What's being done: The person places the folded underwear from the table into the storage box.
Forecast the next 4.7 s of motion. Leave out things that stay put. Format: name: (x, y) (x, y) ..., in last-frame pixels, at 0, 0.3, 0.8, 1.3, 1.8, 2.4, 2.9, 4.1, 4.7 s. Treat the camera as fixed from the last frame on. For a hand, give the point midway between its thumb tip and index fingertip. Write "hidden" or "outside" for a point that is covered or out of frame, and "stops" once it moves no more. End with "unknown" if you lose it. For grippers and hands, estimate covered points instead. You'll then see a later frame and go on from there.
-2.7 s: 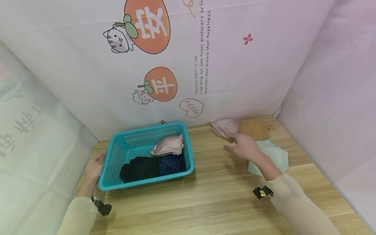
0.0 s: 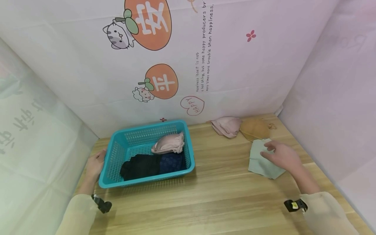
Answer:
light green folded underwear: (266, 159) (266, 159) (266, 159) (266, 159) (266, 159) (263, 155) (260, 156) (246, 150) (233, 145)
right hand: (266, 149) (268, 150) (271, 151) (273, 151) (274, 155) (274, 157) (270, 160) (256, 154) (242, 150)

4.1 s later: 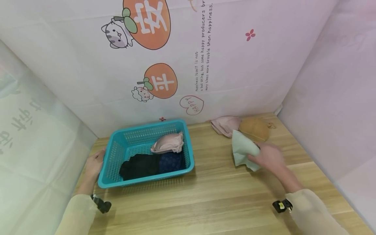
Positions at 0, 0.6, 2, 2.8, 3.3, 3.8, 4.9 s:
light green folded underwear: (246, 149) (232, 145) (210, 137) (199, 135) (190, 135) (182, 135) (167, 137)
right hand: (255, 153) (242, 149) (219, 137) (210, 137) (200, 135) (194, 137) (180, 138)

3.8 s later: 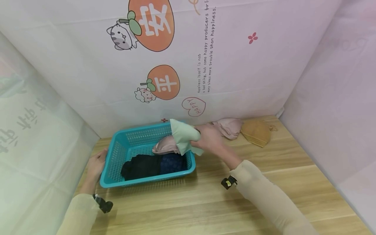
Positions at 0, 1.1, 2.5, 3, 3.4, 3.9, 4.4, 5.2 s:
light green folded underwear: (184, 136) (169, 138) (150, 140) (142, 140) (139, 142) (136, 143) (139, 154) (141, 153)
right hand: (196, 138) (181, 139) (163, 140) (155, 140) (150, 140) (147, 141) (142, 140) (148, 142)

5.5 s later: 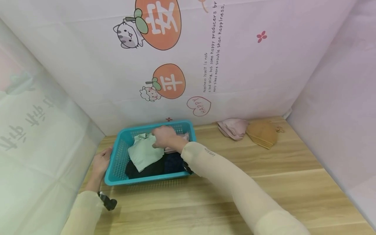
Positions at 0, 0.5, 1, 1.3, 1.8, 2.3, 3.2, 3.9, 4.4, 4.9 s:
right hand: (155, 140) (160, 139) (164, 139) (166, 139) (171, 140) (174, 138) (185, 136) (191, 135) (196, 133) (200, 131)

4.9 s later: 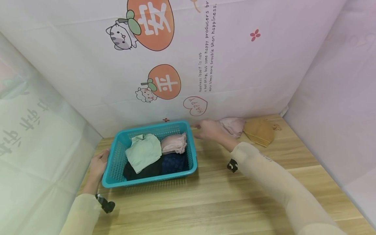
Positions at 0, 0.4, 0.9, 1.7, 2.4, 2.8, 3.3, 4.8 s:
right hand: (197, 131) (201, 130) (208, 129) (216, 127) (222, 124) (228, 124) (232, 124) (235, 125)

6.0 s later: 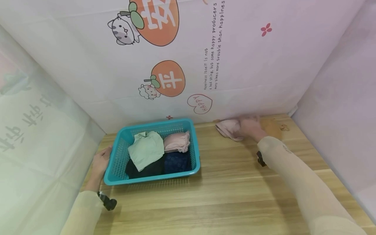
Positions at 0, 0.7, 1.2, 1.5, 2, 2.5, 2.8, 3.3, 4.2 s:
pink folded underwear: (230, 129) (227, 131) (226, 130) (225, 129) (223, 128) (220, 127) (218, 127) (212, 127) (206, 129)
right hand: (239, 128) (238, 133) (238, 132) (237, 131) (236, 130) (233, 129) (231, 129) (226, 129) (220, 130)

